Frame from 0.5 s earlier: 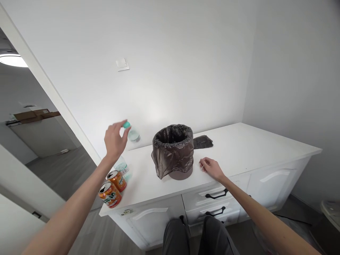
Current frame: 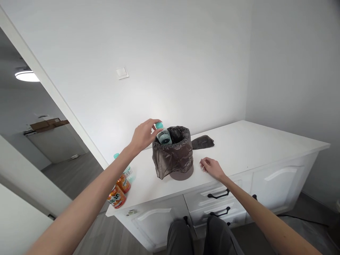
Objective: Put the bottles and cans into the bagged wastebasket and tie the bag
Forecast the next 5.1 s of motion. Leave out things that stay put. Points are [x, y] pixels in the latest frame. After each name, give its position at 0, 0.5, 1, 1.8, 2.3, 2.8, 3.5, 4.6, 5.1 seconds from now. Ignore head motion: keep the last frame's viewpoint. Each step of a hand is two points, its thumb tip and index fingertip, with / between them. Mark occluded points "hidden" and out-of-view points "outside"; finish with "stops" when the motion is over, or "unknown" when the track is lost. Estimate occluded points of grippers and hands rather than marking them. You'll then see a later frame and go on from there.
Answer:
clear bottle with teal cap: [163, 135] [168, 141] hidden hidden hidden hidden hidden hidden hidden
clear bottle with teal cap: [126, 171] [126, 171] [126, 171] [161, 126] hidden hidden hidden hidden hidden
orange soda can: [123, 184] [123, 184] [123, 184] [123, 184] [123, 184] [141, 169] [172, 143] [172, 143] hidden
orange soda can: [116, 197] [116, 197] [116, 197] [116, 197] [116, 197] [116, 197] [116, 197] [151, 132] [169, 142]
left hand: [162, 128]/[161, 123] [168, 142]/[167, 139] [128, 142]/[124, 141] [153, 115]/[158, 115] [134, 131]/[138, 129] unknown

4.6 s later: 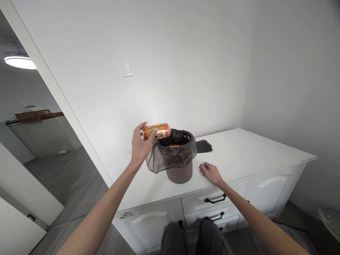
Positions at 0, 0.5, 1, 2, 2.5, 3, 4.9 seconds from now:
translucent black bin liner: [172, 152] [172, 152] [172, 152] [172, 144] [173, 133] [172, 128] [145, 110]
orange soda can: [156, 132] [171, 143] [171, 143] [171, 143] hidden hidden hidden
left hand: [153, 132]/[146, 123] [141, 165]/[138, 160] [142, 187]/[139, 180] [152, 132]/[151, 132] [152, 115]/[149, 117] [144, 115]/[147, 115] [83, 84]/[81, 89]
right hand: [201, 165]/[201, 170] [200, 163]/[201, 168] [199, 164]/[200, 170] [191, 127]/[195, 128] [189, 111]/[193, 113] [197, 110]/[200, 111] [193, 55]/[194, 61]

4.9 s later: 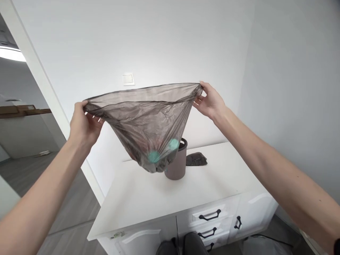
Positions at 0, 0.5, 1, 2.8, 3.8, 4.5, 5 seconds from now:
translucent black bin liner: [150, 127] [139, 179] [157, 207] [174, 218] [152, 203] [155, 212] [156, 209]
right hand: [200, 81]/[200, 86] [199, 114]/[202, 121] [151, 142]/[156, 148] [176, 136]/[181, 146] [156, 164]/[158, 167] [139, 171]/[135, 186] [140, 171]/[141, 185]

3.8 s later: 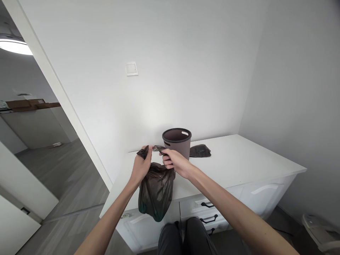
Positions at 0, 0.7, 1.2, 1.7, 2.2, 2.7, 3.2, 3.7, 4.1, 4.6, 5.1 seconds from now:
translucent black bin liner: [156, 188] [158, 197] [160, 194] [159, 192] [163, 195] [156, 198] [159, 195] [165, 193] [218, 174] [230, 157] [230, 157]
left hand: [154, 147]/[155, 150] [150, 168]/[139, 154] [158, 173]/[146, 164] [154, 168]/[155, 171] [154, 162]/[156, 175] [157, 156]/[159, 158] [144, 158]/[146, 162] [158, 167]/[161, 165] [144, 179]/[143, 181] [144, 184]/[143, 184] [145, 183]/[144, 184]
right hand: [160, 152]/[161, 155] [144, 159]/[140, 172] [144, 159]/[146, 171] [150, 161]/[156, 175] [169, 161]/[160, 160] [167, 164]/[155, 162] [187, 195]/[174, 193] [168, 183]/[163, 183] [219, 163]/[216, 161] [219, 169]/[219, 160] [191, 175]/[192, 168]

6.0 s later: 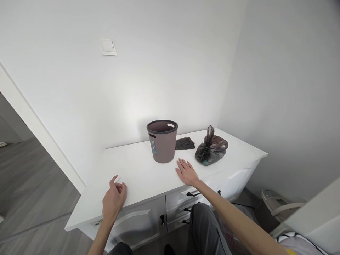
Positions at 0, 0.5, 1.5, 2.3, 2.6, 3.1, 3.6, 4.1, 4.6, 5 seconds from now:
spare black trash bag: [185, 144] [185, 144] [186, 153] [186, 154] [186, 154] [186, 154] [185, 156] [154, 179] [154, 192] [148, 210]
left hand: [124, 184]/[118, 177] [126, 183]/[124, 181] [129, 183]/[128, 184] [129, 184]/[128, 185] [130, 184]/[129, 185] [130, 185]/[129, 185] [129, 185]/[129, 185] [139, 185]/[135, 175] [155, 194]/[147, 180] [140, 190]/[142, 186]
right hand: [176, 168]/[177, 161] [176, 155]/[177, 152] [183, 170]/[183, 163] [183, 170]/[183, 164] [183, 171]/[183, 164] [183, 171]/[183, 164] [182, 173]/[183, 167] [169, 184]/[162, 180] [167, 187]/[167, 184] [160, 193]/[166, 186]

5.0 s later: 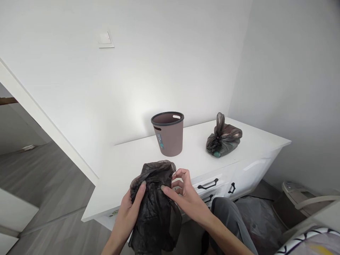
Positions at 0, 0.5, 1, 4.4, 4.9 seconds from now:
spare black trash bag: [155, 204] [149, 200] [172, 208] [176, 130] [163, 146]
left hand: [146, 183]/[148, 179] [130, 180]/[133, 182] [175, 215]/[180, 190] [158, 133]/[163, 128] [144, 157]/[149, 125]
right hand: [166, 186]/[172, 178] [175, 180]/[182, 195] [185, 174]/[190, 188] [171, 125]/[167, 126] [172, 141]/[155, 135]

